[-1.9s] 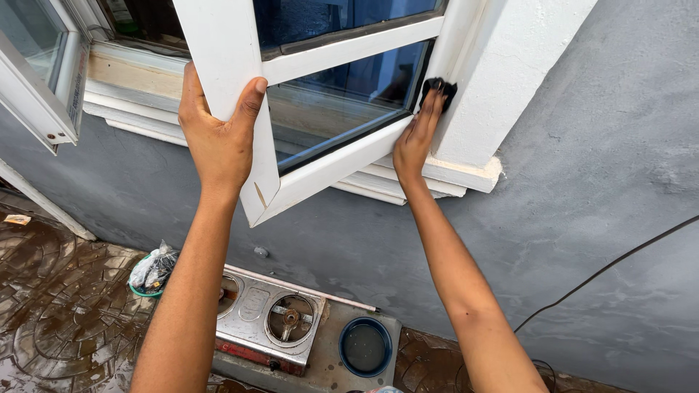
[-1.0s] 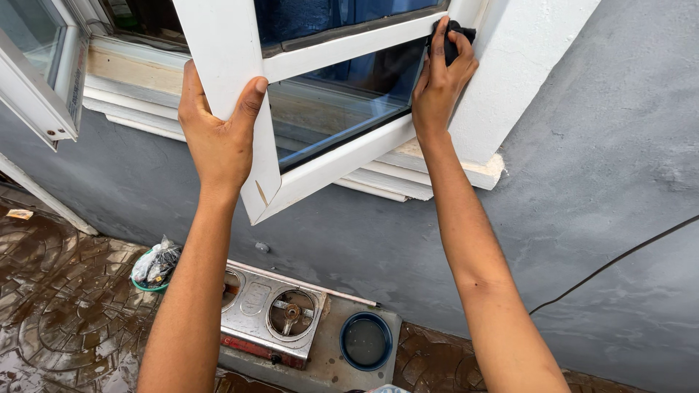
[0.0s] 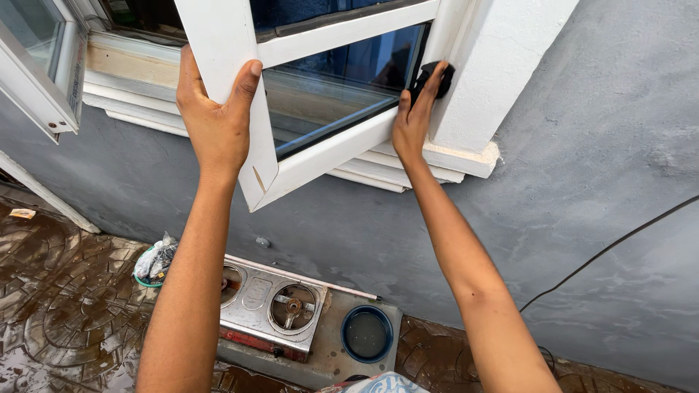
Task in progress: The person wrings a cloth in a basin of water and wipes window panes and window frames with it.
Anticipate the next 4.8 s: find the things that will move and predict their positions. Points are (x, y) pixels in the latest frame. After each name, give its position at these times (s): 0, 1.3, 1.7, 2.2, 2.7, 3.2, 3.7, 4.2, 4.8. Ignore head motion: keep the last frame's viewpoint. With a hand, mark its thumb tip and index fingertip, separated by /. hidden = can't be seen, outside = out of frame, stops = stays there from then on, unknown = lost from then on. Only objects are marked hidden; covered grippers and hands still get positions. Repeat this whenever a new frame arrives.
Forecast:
black cloth: (433, 81) (372, 126) (403, 112) (300, 176) (266, 113) (258, 113) (169, 23) (214, 37) (260, 51)
white-framed window sash with tinted panes: (325, 46) (329, 54) (329, 72) (322, 83) (324, 65) (323, 43) (332, 33) (330, 41) (332, 28)
left hand: (261, 67)/(235, 59) (261, 69)/(236, 56) (262, 70)/(235, 51) (255, 73)/(229, 45) (173, 102)/(220, 49) (160, 90)/(210, 35) (156, 86)/(210, 40) (170, 99)/(207, 45) (170, 98)/(190, 47)
right hand: (407, 89)/(437, 61) (358, 138)/(380, 111) (396, 112)/(421, 97) (276, 197)/(296, 167) (246, 156)/(234, 117) (230, 167)/(225, 119) (188, 40)/outside (186, 18)/(200, 15) (272, 69)/(250, 23)

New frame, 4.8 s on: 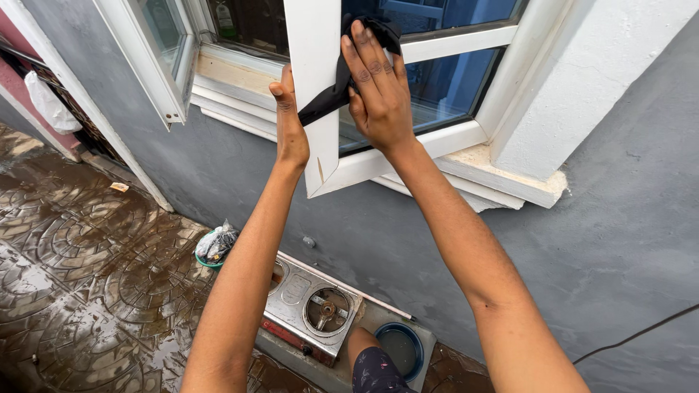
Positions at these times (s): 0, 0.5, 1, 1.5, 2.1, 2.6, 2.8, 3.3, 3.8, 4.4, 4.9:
black cloth: (349, 66) (462, 48) (359, 59) (498, 25) (328, 44) outside outside outside outside outside outside
white-framed window sash with tinted panes: (415, 49) (407, 50) (426, 47) (413, 51) (411, 44) outside outside outside outside outside outside
left hand: (274, 97)/(292, 59) (286, 89)/(316, 69) (290, 84)/(312, 66) (303, 79)/(313, 82) (271, 90)/(306, 69) (262, 80)/(308, 75) (236, 39)/(296, 31) outside outside outside outside
right hand: (356, 81)/(346, 41) (470, 34)/(472, 24) (364, 48)/(370, 32) (506, 17)/(512, 7) (299, 84)/(290, 70) outside outside outside outside outside unknown

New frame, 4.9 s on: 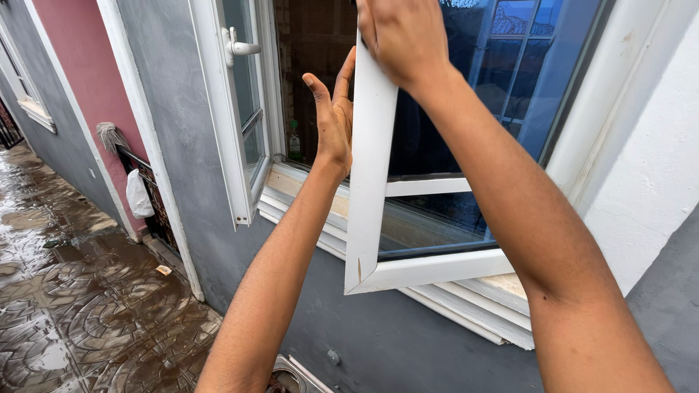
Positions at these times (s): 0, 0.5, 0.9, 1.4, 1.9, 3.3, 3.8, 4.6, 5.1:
black cloth: (380, 119) (383, 149) (386, 170) (526, 129) (416, 129) (551, 35) (479, 29) outside (591, 104)
white-framed window sash with tinted panes: (475, 98) (474, 107) (476, 119) (470, 122) (474, 129) (470, 108) (471, 102) (472, 102) (477, 96)
left hand: (312, 86)/(354, 57) (315, 90)/(354, 58) (383, 98)/(357, 65) (406, 115)/(356, 63) (403, 108)/(361, 66) (388, 104)/(354, 71) (371, 50)/(375, 43) (403, 59)/(355, 27) (393, 91)/(345, 36)

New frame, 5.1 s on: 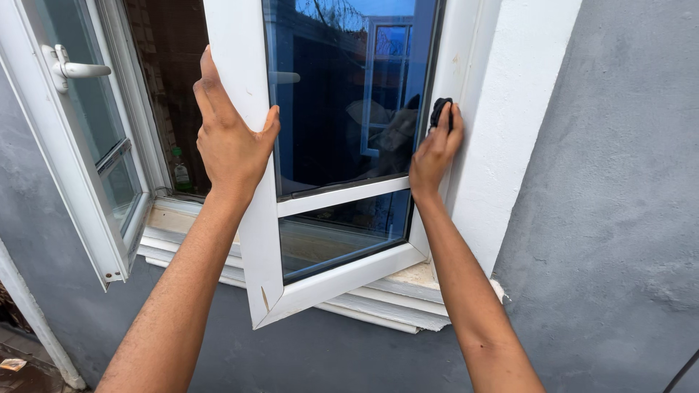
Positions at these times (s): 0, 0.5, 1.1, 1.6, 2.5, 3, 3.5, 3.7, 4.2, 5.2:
black cloth: (441, 110) (452, 52) (450, 82) (446, 83) (447, 102) (479, 62) (405, 28) (319, 9) outside (290, 12)
white-framed window sash with tinted panes: (347, 109) (351, 111) (352, 117) (348, 123) (348, 125) (345, 113) (341, 105) (340, 98) (348, 80) (347, 92)
left hand: (271, 109)/(203, 56) (273, 110)/(207, 58) (269, 109)/(207, 67) (269, 107)/(209, 64) (266, 107)/(206, 68) (261, 109)/(201, 74) (265, 109)/(200, 69) (265, 112)/(200, 65) (263, 116)/(198, 67) (266, 123)/(203, 75)
right hand: (437, 130)/(446, 105) (441, 66)/(463, 38) (444, 96)/(454, 67) (444, 105)/(460, 70) (424, 124)/(439, 94) (439, 39)/(441, 37) (360, 17)/(360, 22) (281, 23)/(271, 2) (288, 22)/outside (275, 56)/(264, 13)

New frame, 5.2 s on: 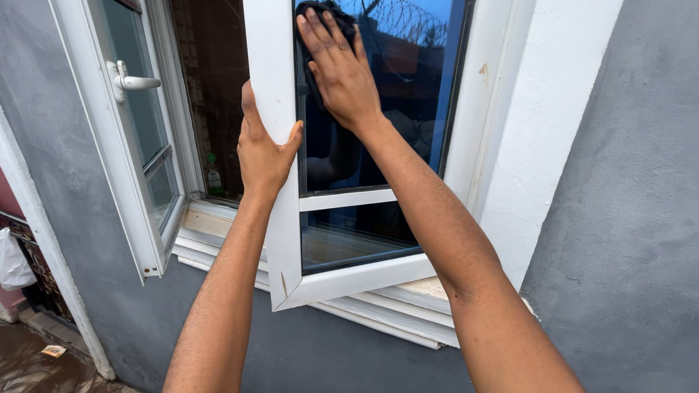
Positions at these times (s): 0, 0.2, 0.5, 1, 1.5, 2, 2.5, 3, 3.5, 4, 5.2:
black cloth: (328, 24) (399, 31) (450, 45) (327, 114) (419, 125) (295, 76) (267, 78) (269, 83) (295, 30) (420, 19) outside
white-framed window sash with tinted panes: (377, 98) (374, 100) (379, 107) (375, 118) (373, 96) (373, 84) (379, 83) (375, 85) (381, 92) (377, 91) (384, 89)
left hand: (299, 125)/(247, 79) (297, 126)/(246, 82) (299, 124)/(249, 83) (300, 124)/(247, 84) (298, 126)/(245, 81) (264, 123)/(246, 87) (221, 126)/(246, 100) (219, 127)/(248, 103) (232, 97)/(262, 112) (300, 61)/(260, 53) (269, 48)/(274, 73)
right hand: (312, 64)/(305, 25) (385, 35)/outside (428, 58)/(456, 20) (303, 154)/(311, 112) (384, 148)/(411, 120) (282, 109)/(284, 71) (254, 125)/(240, 90) (241, 127)/(243, 87) (266, 78)/(269, 33) (392, 37)/(415, 4) (422, 4)/outside

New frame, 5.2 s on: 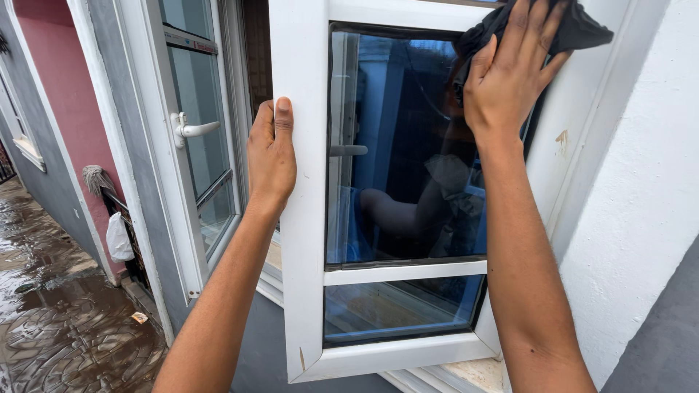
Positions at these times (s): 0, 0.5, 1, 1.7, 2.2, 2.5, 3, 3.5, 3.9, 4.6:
black cloth: (541, 27) (316, 55) (286, 12) (520, 16) (548, 131) (573, 15) (538, 61) (505, 102) (517, 216) outside
white-framed window sash with tinted panes: (426, 147) (429, 157) (434, 152) (412, 154) (413, 153) (407, 153) (408, 142) (400, 162) (401, 210) (374, 261)
left hand: (285, 104)/(298, 125) (241, 110)/(294, 123) (244, 107)/(275, 142) (321, 120)/(276, 119) (319, 123)/(267, 114) (316, 119)/(267, 113) (312, 118)/(266, 109) (304, 189)/(238, 134) (270, 279)/(299, 259) (260, 288)/(295, 261)
right hand: (486, 41)/outside (296, 110)/(281, 49) (273, 18)/outside (516, 19)/outside (530, 145)/(570, 113) (565, 34)/outside outside/(427, 3) (524, 103)/(529, 56) (511, 246)/(518, 204) outside

